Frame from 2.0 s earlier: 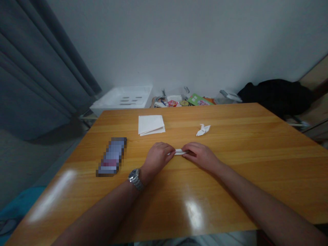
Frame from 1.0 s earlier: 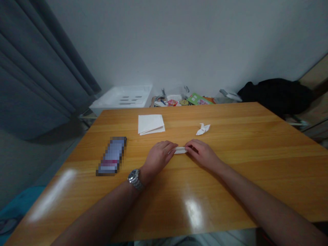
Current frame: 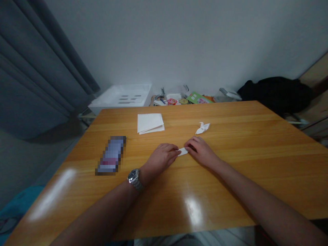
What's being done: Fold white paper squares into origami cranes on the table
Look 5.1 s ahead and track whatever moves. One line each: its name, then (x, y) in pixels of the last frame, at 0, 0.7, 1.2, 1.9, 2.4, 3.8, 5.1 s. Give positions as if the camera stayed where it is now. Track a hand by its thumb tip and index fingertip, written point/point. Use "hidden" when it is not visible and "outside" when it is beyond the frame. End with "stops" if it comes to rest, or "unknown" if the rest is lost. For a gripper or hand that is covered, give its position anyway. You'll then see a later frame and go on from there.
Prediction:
partly folded white paper crane: (181, 152) (175, 147) (176, 148) (175, 145) (177, 150) stops
left hand: (177, 156)/(181, 153) (175, 154)/(178, 151) (177, 158)/(178, 152) (177, 158)/(178, 150) (177, 156)/(177, 146) (175, 154)/(176, 149) (176, 154)/(176, 153)
right hand: (186, 147)/(186, 148) (180, 159)/(175, 145) (182, 156)/(178, 142) (185, 152)/(181, 140) (184, 155)/(178, 145) (183, 153)/(179, 153) (182, 154)/(179, 154)

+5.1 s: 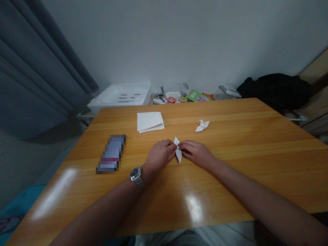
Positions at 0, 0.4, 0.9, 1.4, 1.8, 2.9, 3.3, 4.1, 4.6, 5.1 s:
partly folded white paper crane: (178, 150) (178, 147) (177, 145) (178, 145) (177, 145) (178, 144) (176, 143) (177, 145) (178, 146) (180, 145)
right hand: (181, 152)/(178, 152) (181, 151)/(179, 151) (181, 150)/(180, 150) (181, 148)/(181, 150) (181, 148)/(181, 150) (181, 149)/(180, 150) (180, 152)/(178, 152) (183, 146)/(179, 146) (183, 146)/(182, 148) (186, 144)/(184, 146)

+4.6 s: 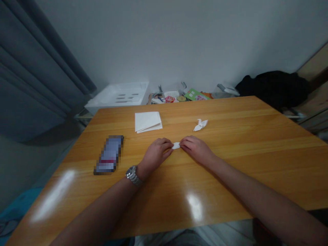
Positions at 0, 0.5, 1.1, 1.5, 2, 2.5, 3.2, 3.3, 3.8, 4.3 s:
left hand: (173, 150)/(174, 148) (176, 154)/(177, 150) (176, 158)/(178, 150) stops
right hand: (181, 146)/(180, 148) (184, 144)/(182, 145) (184, 144)/(183, 146) (184, 144)/(183, 146) (184, 149)/(180, 143) (183, 150)/(179, 141) (182, 150)/(178, 139) (182, 150)/(179, 138) (182, 148)/(181, 136) (181, 155)/(175, 142)

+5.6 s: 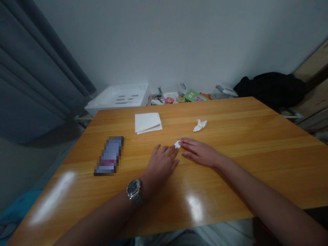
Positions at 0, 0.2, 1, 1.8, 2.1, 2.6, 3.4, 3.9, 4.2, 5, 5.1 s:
left hand: (178, 160)/(180, 150) (178, 160)/(180, 150) (175, 155)/(177, 150) (173, 151)/(173, 148) (175, 152)/(173, 148) (172, 149)/(172, 146) (171, 148)/(172, 146) stops
right hand: (185, 155)/(178, 144) (185, 155)/(179, 144) (183, 155)/(178, 144) (182, 153)/(178, 149) (181, 151)/(178, 150) (179, 148)/(179, 148) stops

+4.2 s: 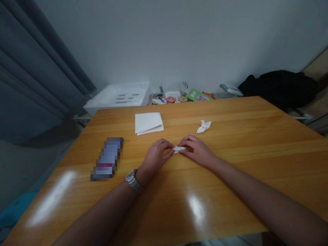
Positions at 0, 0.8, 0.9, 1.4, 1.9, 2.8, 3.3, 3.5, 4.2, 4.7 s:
right hand: (180, 150)/(179, 148) (180, 150)/(179, 148) (180, 150)/(179, 149) (179, 150)/(180, 151) (179, 150)/(180, 151) (182, 147)/(182, 148) (184, 143)/(183, 145) (183, 147)/(182, 145) stops

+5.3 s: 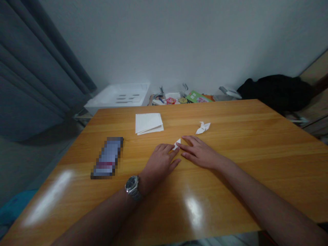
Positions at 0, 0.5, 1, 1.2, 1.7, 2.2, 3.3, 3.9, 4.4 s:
left hand: (181, 160)/(181, 151) (182, 162)/(181, 151) (183, 164)/(181, 152) (183, 164)/(182, 153) (183, 167)/(181, 155) (183, 165)/(182, 152) (181, 164)/(182, 152) stops
right hand: (184, 155)/(177, 145) (183, 153)/(176, 144) (182, 151)/(178, 141) (183, 150)/(178, 141) (183, 153)/(176, 140) (182, 154)/(176, 142) (182, 153)/(177, 141) (185, 147)/(178, 140) (184, 149)/(179, 147)

